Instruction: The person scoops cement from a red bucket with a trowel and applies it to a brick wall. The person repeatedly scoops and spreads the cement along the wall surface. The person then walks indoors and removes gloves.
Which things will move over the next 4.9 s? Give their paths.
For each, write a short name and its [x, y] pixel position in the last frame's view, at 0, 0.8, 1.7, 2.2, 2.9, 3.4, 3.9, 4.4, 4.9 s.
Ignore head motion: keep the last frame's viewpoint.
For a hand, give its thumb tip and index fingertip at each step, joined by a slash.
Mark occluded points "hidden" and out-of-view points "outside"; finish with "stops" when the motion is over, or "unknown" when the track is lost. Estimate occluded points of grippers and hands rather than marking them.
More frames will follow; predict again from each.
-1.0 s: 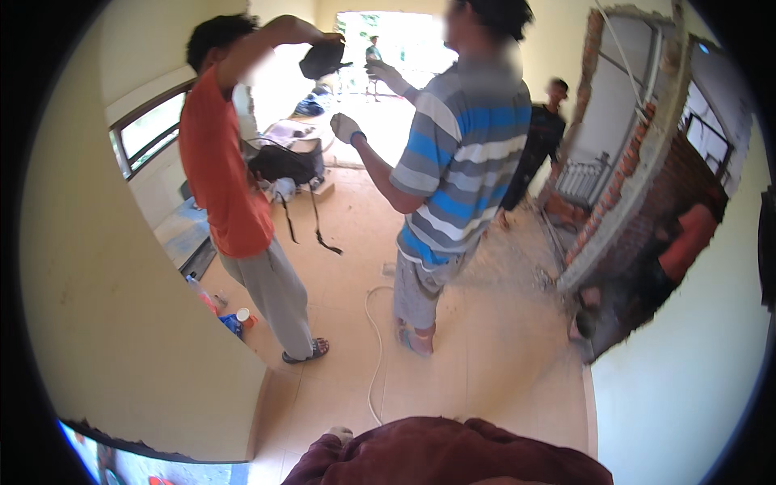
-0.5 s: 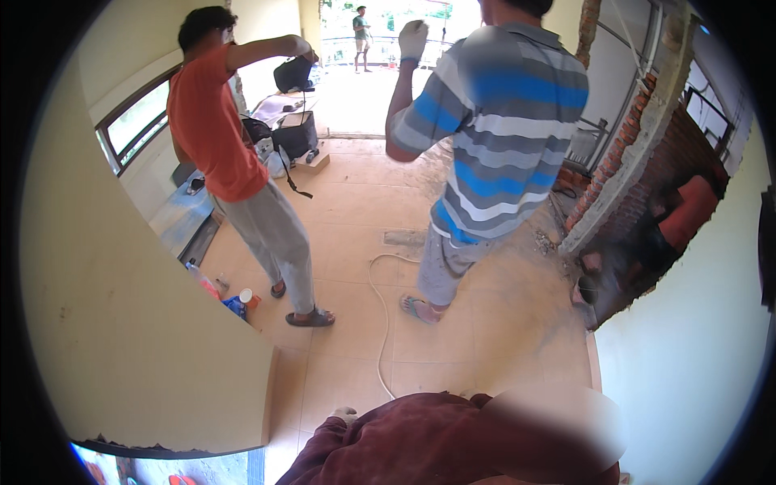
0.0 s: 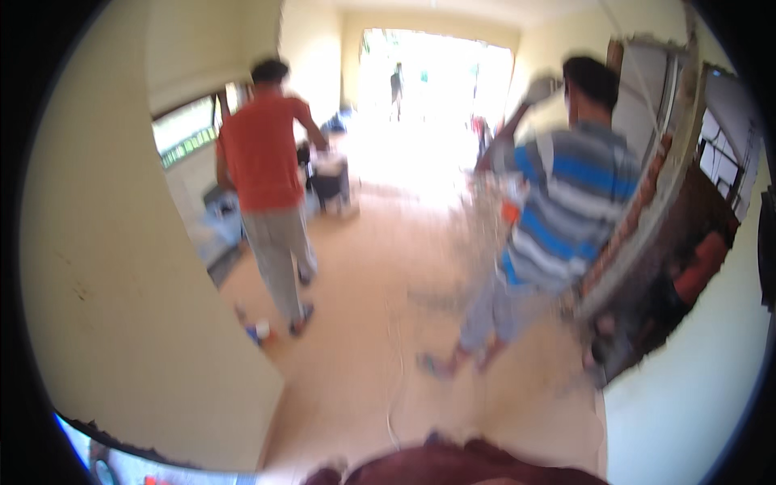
left hand: [339, 464]/[337, 460] [333, 447]/[332, 445] [327, 337]/[325, 339] [334, 327]/[333, 329] [339, 326]/[335, 329] [368, 317]/[363, 320] [356, 305]/[353, 309] [358, 311]/[355, 315] [364, 294]/[364, 299]
right hand: [437, 438]/[438, 439] [428, 419]/[429, 420] [418, 366]/[428, 369] [418, 361]/[424, 364] [409, 344]/[413, 349] [434, 339]/[436, 344] [423, 314]/[427, 317] [448, 135]/[441, 141] [412, 155]/[405, 145]

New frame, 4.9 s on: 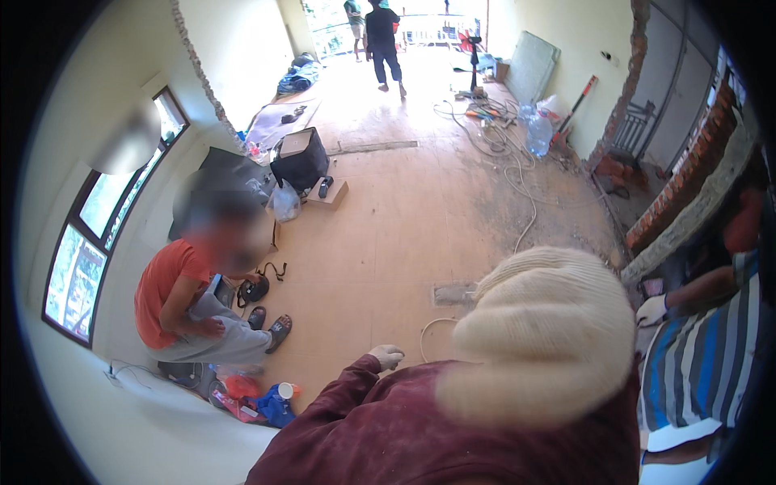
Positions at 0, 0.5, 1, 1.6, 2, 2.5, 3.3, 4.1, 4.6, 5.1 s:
black buckle strap: hidden hidden hidden hidden hidden [447, 372] [444, 371] [393, 341] [369, 326] [293, 313]
left hand: [395, 359]/[396, 358] [415, 368]/[421, 362] [406, 388]/[411, 381] [413, 401]/[420, 398] [417, 377]/[414, 374] [397, 413]/[394, 419] [432, 384]/[428, 380] [403, 359]/[409, 352] [367, 319]/[370, 316] [288, 294]/[295, 302]
right hand: [478, 389]/[444, 361] [469, 367]/[461, 363] [472, 365]/[465, 363] [481, 370]/[473, 371] [474, 361]/[472, 356] [509, 358]/[508, 367] [467, 373]/[469, 370] [422, 363]/[420, 365] [477, 336]/[478, 341] [562, 434]/[546, 434]

